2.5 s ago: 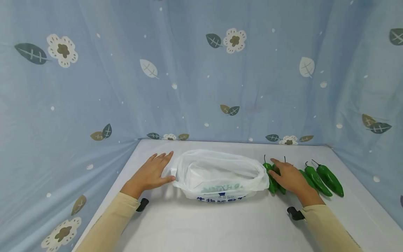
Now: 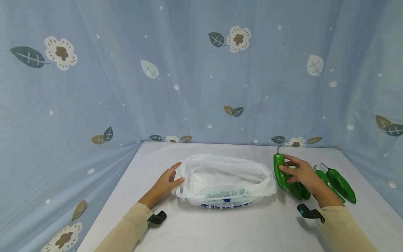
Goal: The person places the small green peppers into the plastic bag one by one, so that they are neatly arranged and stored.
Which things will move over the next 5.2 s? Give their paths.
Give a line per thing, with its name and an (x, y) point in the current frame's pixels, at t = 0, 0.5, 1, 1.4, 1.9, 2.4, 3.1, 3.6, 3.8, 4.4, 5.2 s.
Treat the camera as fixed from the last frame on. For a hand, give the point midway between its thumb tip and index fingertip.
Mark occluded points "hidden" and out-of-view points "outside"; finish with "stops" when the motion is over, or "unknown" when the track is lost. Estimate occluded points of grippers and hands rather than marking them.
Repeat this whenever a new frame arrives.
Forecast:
small green pepper: (280, 172) (273, 167) (262, 165) (249, 164) (236, 163) (221, 170) (207, 180) (203, 185) (203, 185) (196, 183) (194, 182)
right hand: (281, 161) (275, 158) (263, 156) (249, 155) (237, 154) (221, 160) (205, 174) (201, 181) (201, 179) (195, 175) (194, 174)

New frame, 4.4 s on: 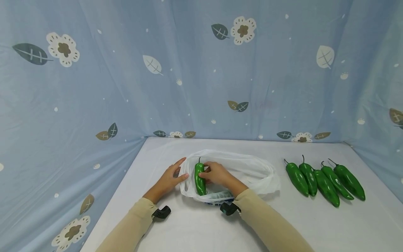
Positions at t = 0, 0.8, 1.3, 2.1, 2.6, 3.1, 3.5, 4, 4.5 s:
right hand: (198, 171) (198, 170) (199, 169) (223, 167) (237, 166) (250, 161) (259, 162) (273, 164) (283, 168)

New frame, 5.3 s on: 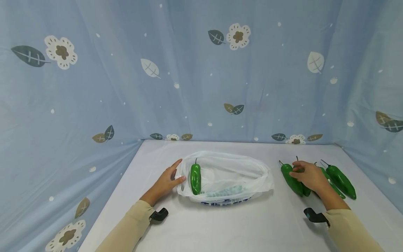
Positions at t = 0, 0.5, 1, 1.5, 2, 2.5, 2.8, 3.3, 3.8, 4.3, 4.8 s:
small green pepper: (292, 179) (292, 179) (290, 178) (288, 178) (283, 177) (280, 173) (280, 172) (276, 169) (266, 166) (252, 163) (236, 165)
right hand: (292, 170) (292, 171) (290, 172) (287, 172) (282, 171) (280, 167) (280, 164) (276, 161) (267, 157) (252, 155) (234, 159)

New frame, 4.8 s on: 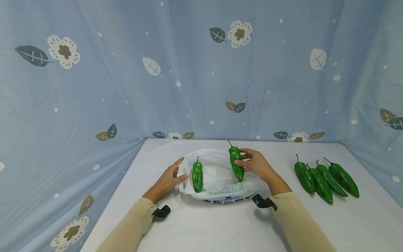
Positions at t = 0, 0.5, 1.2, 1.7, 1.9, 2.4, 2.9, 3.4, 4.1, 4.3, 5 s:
small green pepper: (237, 163) (227, 172) (225, 180) (220, 182) (218, 179) (214, 177) (211, 177) (208, 177) stops
right hand: (236, 157) (225, 165) (222, 173) (216, 174) (215, 173) (212, 171) (209, 171) stops

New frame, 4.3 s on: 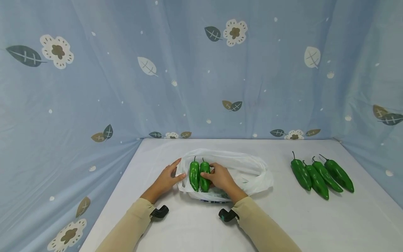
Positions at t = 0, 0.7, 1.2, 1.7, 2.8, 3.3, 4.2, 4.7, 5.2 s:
right hand: (203, 171) (204, 170) (210, 173) (224, 169) (259, 162) (271, 165) (292, 169) (301, 169) (306, 168)

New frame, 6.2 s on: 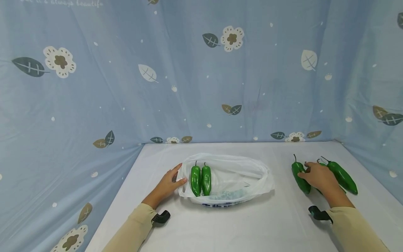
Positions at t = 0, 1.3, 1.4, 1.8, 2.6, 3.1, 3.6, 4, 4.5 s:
small green pepper: (301, 177) (295, 177) (295, 176) (292, 173) (284, 169) (272, 162) (254, 164) (244, 167) (235, 173)
right hand: (305, 172) (298, 170) (298, 170) (295, 168) (286, 163) (274, 156) (256, 157) (244, 161) (234, 167)

